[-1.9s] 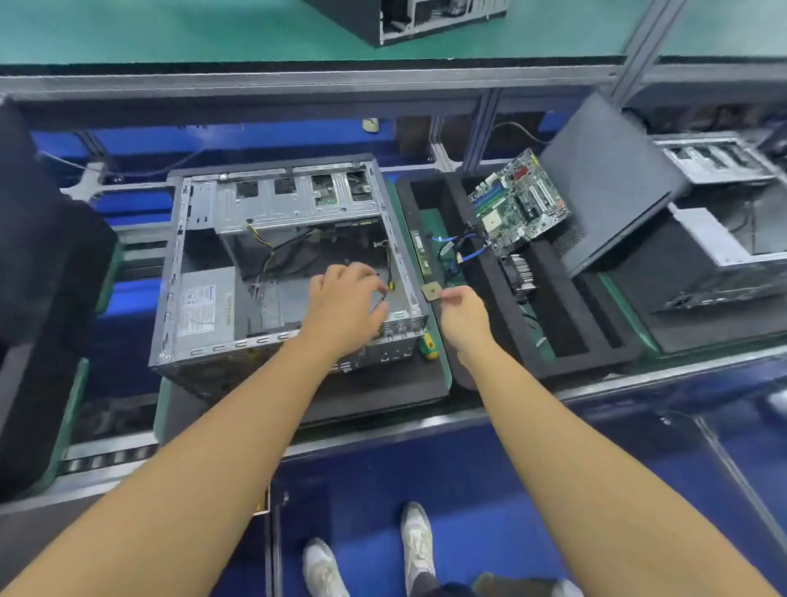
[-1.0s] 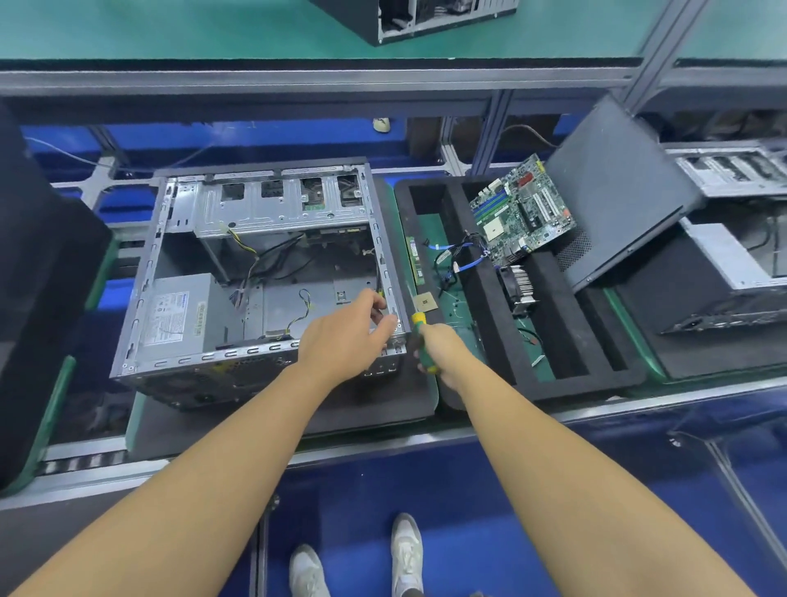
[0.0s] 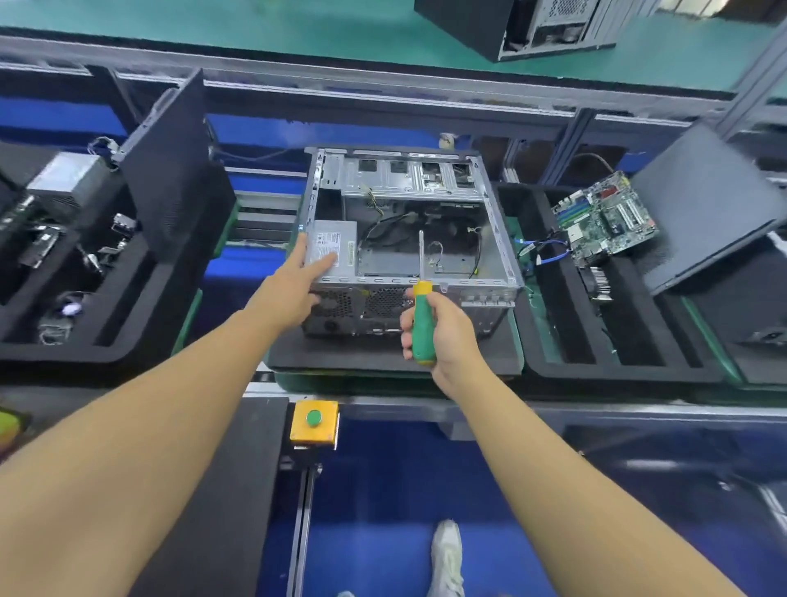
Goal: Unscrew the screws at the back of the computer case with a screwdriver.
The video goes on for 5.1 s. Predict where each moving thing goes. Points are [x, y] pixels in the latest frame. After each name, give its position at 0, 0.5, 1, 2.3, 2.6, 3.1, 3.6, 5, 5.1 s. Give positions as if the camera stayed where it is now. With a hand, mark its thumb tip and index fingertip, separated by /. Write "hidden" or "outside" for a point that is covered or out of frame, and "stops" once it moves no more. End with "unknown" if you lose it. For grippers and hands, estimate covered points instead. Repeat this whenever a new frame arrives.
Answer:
green and yellow screwdriver: [422, 303] [363, 370] [364, 356] [359, 351] [361, 349] [356, 362] [353, 358] [358, 362] [359, 363]
left hand: [312, 297]/[333, 253] [362, 312]/[358, 256] [355, 291]/[370, 262] [346, 294]/[360, 255] [361, 313]/[345, 333] [358, 340]/[372, 352] [356, 347]/[374, 361] [362, 355]/[373, 353] [363, 348]/[376, 358]
right hand: [423, 296]/[404, 298] [360, 364]/[356, 353] [362, 354]/[362, 325] [350, 349]/[354, 370] [346, 347]/[364, 353] [359, 379]/[340, 393] [361, 368]/[330, 392] [367, 367]/[333, 384] [360, 374]/[341, 383]

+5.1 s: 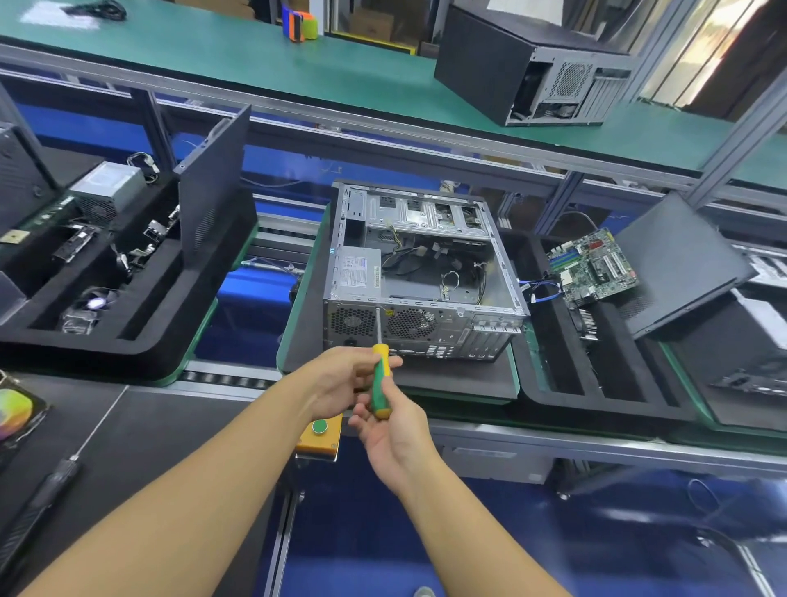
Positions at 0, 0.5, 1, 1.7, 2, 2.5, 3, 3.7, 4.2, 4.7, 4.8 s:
green and yellow screwdriver: [381, 366] [377, 370] [381, 368] [385, 364] [384, 368] [387, 377] [363, 376] [335, 392] stops
left hand: [385, 354]/[394, 365] [389, 351]/[394, 364] [396, 349]/[396, 366] [383, 307]/[386, 318] [381, 309]/[383, 315] [356, 342]/[351, 326] [356, 330]/[368, 336] [343, 366]/[340, 373] [339, 366]/[345, 368] stops
right hand: [381, 377]/[362, 384] [376, 381]/[370, 383] [380, 382]/[378, 383] [370, 382]/[389, 374] [392, 383]/[379, 383] [388, 401]/[388, 390] [367, 382]/[357, 378] [337, 394]/[330, 388] stops

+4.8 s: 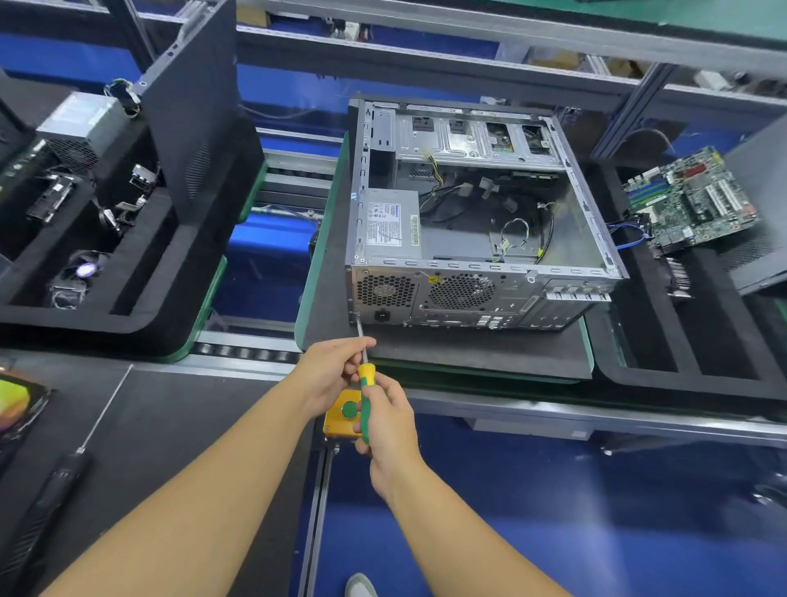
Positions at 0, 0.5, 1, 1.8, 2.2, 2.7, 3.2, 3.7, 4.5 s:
left hand: [365, 343]/[376, 343] [365, 340]/[369, 344] [369, 354]/[359, 385] [371, 373]/[370, 393] [372, 371]/[374, 390] [369, 368]/[375, 380] [363, 363]/[368, 377] [357, 364]/[373, 377] [366, 371]/[368, 376]
right hand: [369, 384]/[365, 372] [364, 385]/[349, 392] [355, 386]/[339, 379] [339, 401]/[355, 402] [355, 401]/[361, 406] [355, 411]/[367, 407] [349, 406]/[346, 406] [360, 396]/[345, 404] [358, 391]/[350, 402]

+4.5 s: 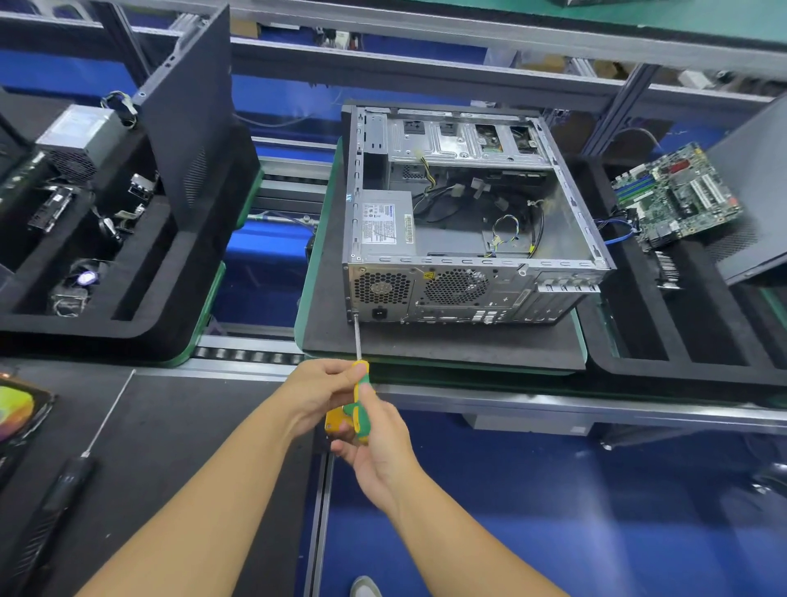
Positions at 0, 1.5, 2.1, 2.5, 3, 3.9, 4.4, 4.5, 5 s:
green and yellow screwdriver: [362, 379] [369, 378] [371, 390] [406, 398] [408, 382] outside [763, 275] [719, 282] [469, 382]
small silver screw: hidden [356, 317] [349, 328] [353, 358] hidden hidden hidden hidden hidden
left hand: [365, 367]/[368, 373] [355, 321]/[354, 331] [342, 323]/[353, 323] [351, 341]/[365, 336] [377, 362]/[389, 348] [609, 312]/[619, 311] [652, 301]/[677, 291] [662, 332]/[682, 328] [402, 282]/[415, 241]
right hand: [358, 387]/[350, 399] [352, 396]/[374, 388] [365, 414]/[373, 410] [404, 420]/[400, 401] [412, 397]/[406, 387] outside [763, 286]/[742, 273] [722, 285]/[694, 278] [469, 379]/[451, 380]

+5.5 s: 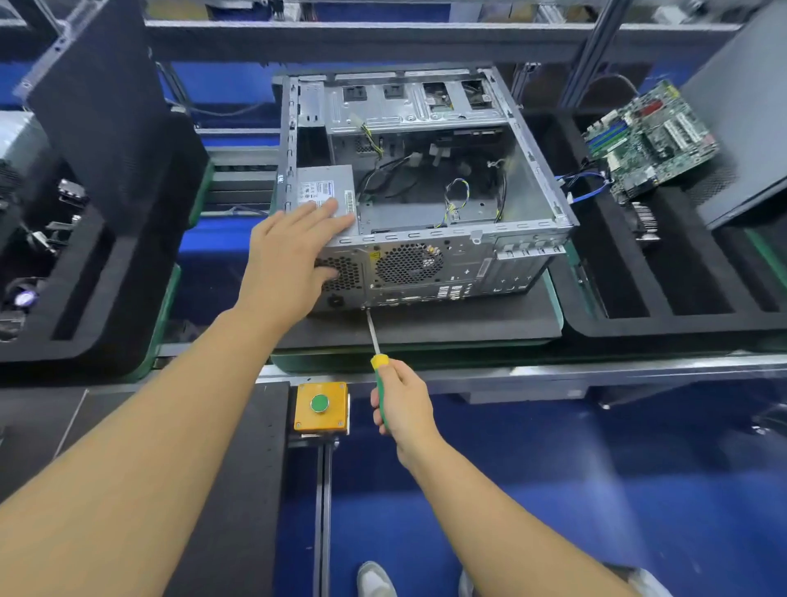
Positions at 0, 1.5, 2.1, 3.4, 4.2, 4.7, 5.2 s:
left hand: [335, 272]/[344, 211] [320, 321]/[321, 313] [372, 364]/[379, 368] [384, 362]/[383, 379] [364, 376]/[357, 363] [370, 372]/[373, 367] [371, 369]/[376, 360]
right hand: [381, 362]/[370, 366] [362, 367]/[370, 375] [384, 388]/[351, 422] [362, 403]/[366, 405] [380, 390]/[360, 399] [387, 389]/[359, 400] [383, 384]/[357, 401]

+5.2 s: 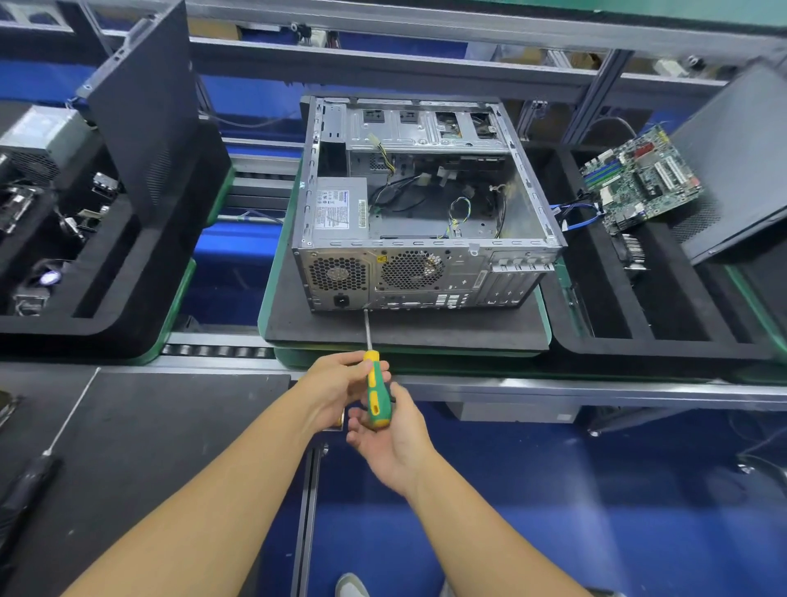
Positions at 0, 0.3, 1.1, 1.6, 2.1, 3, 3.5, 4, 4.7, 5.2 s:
green and yellow screwdriver: [374, 372] [375, 370] [375, 370] [379, 366] [386, 377] [433, 301] [747, 266] [712, 256] [417, 292] [322, 324]
left hand: [370, 366]/[375, 358] [386, 365]/[383, 369] [358, 334]/[356, 333] [370, 304]/[360, 311] [337, 337]/[338, 328] [417, 319]/[421, 343] [594, 291]/[598, 285] [619, 260]/[628, 255] [305, 235]/[330, 206] [311, 268]/[320, 237]
right hand: [380, 379]/[355, 394] [361, 388]/[369, 389] [372, 389]/[370, 388] [379, 390]/[385, 384] [393, 400]/[378, 380] [437, 311]/[422, 303] [749, 279]/[732, 264] [716, 263]/[692, 258] [419, 295]/[402, 292] [321, 332]/[307, 334]

